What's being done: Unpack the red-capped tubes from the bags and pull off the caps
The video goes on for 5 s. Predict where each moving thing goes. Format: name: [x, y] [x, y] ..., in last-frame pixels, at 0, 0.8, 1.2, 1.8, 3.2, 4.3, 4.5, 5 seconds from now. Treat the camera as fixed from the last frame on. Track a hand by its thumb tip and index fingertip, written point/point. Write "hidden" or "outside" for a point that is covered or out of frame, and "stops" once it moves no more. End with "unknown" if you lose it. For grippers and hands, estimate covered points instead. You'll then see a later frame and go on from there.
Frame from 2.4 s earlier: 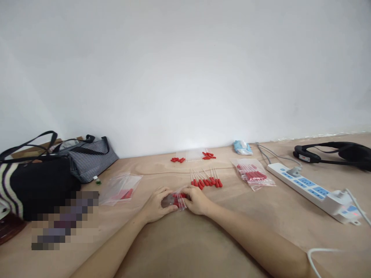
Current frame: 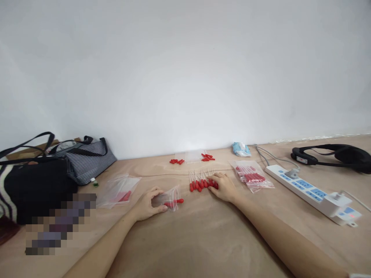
clear zip bag: [168, 199] [175, 203] [175, 204] [177, 206] [182, 209] [139, 183] [142, 185] [147, 186]
bunch of red-capped tubes: [172, 203] [181, 206] [179, 205] [184, 198] [213, 181] hidden hidden hidden
left hand: [167, 207]/[167, 196] [177, 210]/[176, 199] [178, 211]/[177, 200] [177, 216]/[179, 193] [177, 200]/[178, 193] [134, 177]/[128, 171] [130, 183]/[129, 182] [116, 204]/[119, 206]
right hand: [210, 187]/[207, 179] [188, 208]/[186, 205] [182, 207]/[180, 206] [190, 202]/[185, 194] [214, 187]/[209, 180] [209, 203]/[204, 203] stops

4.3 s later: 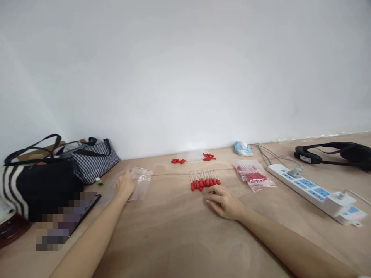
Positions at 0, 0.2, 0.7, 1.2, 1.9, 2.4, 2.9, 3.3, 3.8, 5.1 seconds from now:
clear zip bag: [141, 183] [144, 184] [148, 185] [148, 185] [148, 185] [139, 189] stops
clear zip bag: hidden hidden [127, 190] [132, 235] [166, 223] [184, 219] [191, 212] [195, 215] [197, 214] [194, 215]
empty clear zip bag: hidden hidden [118, 188] [115, 213] [112, 215] stops
left hand: [137, 177]/[131, 171] [132, 183]/[132, 182] [119, 203]/[122, 204] [139, 234]/[134, 242] [152, 199]/[156, 191] [158, 205]/[163, 198] [190, 226]/[193, 205] [195, 202]/[202, 198] [200, 202]/[204, 203] [199, 202]/[203, 204]
right hand: [210, 202]/[205, 202] [210, 202]/[205, 202] [210, 202]/[206, 202] [211, 202]/[206, 202] [190, 252]/[175, 224] [208, 220]/[197, 215] [204, 201]/[210, 212] [201, 207]/[206, 212] [200, 207]/[205, 211] [204, 208]/[205, 212]

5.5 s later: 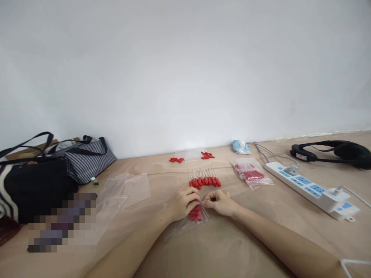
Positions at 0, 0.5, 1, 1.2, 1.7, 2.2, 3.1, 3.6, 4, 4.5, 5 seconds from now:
left hand: [198, 201]/[200, 204] [199, 202]/[202, 205] [199, 202]/[201, 206] [198, 203]/[200, 206] [200, 202]/[201, 205] [197, 200]/[200, 203] [193, 202]/[198, 204] [198, 208]/[196, 213] [188, 203]/[197, 201] [179, 214]/[183, 196] [181, 210]/[185, 201]
right hand: [201, 202]/[206, 209] [199, 205]/[204, 210] [202, 204]/[204, 209] [204, 204]/[206, 209] [204, 202]/[206, 208] [205, 203]/[202, 206] [203, 208]/[201, 213] [203, 207]/[203, 214] [204, 211]/[204, 213] [201, 205]/[197, 202] [199, 222]/[199, 206]

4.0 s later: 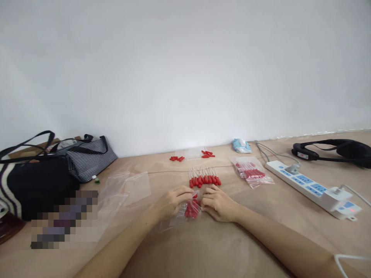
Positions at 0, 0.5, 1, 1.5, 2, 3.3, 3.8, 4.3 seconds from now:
bunch of red-capped tubes: hidden [193, 202] [192, 204] [193, 204] [194, 203] [195, 200] [209, 185] [227, 167]
left hand: [188, 201]/[196, 199] [179, 212]/[183, 194] [181, 208]/[185, 200] [182, 209]/[185, 200] [181, 208]/[184, 201] [181, 207]/[184, 202] [179, 207]/[183, 199] [167, 195]/[169, 189]
right hand: [204, 209]/[204, 211] [200, 203]/[197, 201] [199, 221]/[199, 204] [198, 209]/[193, 204] [200, 210]/[194, 203] [200, 207]/[196, 197] [208, 187]/[210, 183] [226, 167]/[229, 168]

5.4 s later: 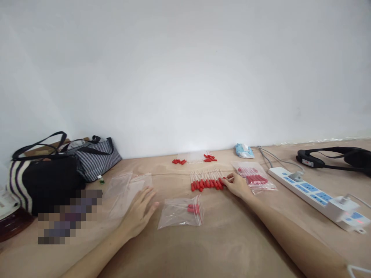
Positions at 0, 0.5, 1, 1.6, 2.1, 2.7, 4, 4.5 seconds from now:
clear zip bag: [180, 213] [188, 212] [188, 213] [189, 207] [192, 214] hidden [128, 196] [128, 196]
clear zip bag: [252, 175] [252, 175] [252, 175] [252, 175] [252, 175] [252, 175] [252, 173] [244, 166]
bunch of red-capped tubes: [188, 208] [190, 209] [193, 210] [212, 177] [218, 178] [218, 179] hidden hidden
left hand: [156, 203]/[158, 192] [184, 215]/[188, 198] [184, 215]/[189, 200] [182, 208]/[184, 194] [184, 214]/[179, 209] unknown
right hand: [222, 179]/[227, 180] [200, 208]/[200, 206] [199, 217]/[200, 210] [220, 175]/[221, 173] [218, 180]/[215, 178] [214, 185]/[212, 182] [251, 177]/[263, 168] [239, 168]/[242, 170]

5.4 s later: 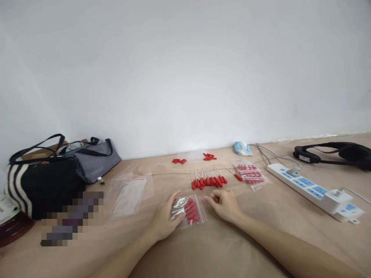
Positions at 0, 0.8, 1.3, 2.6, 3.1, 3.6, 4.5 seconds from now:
bunch of red-capped tubes: hidden hidden hidden [191, 210] [192, 210] [196, 209] [210, 201]
left hand: [182, 213]/[180, 191] [193, 208]/[200, 210] [195, 206]/[198, 212] [188, 223]/[190, 201] [188, 222]/[191, 204] [188, 218]/[191, 203] [186, 217]/[188, 203]
right hand: [206, 197]/[212, 205] [203, 218]/[198, 215] [202, 209]/[204, 215] [198, 221]/[194, 207] [201, 223]/[199, 208] [196, 219]/[194, 213] [208, 196]/[211, 194]

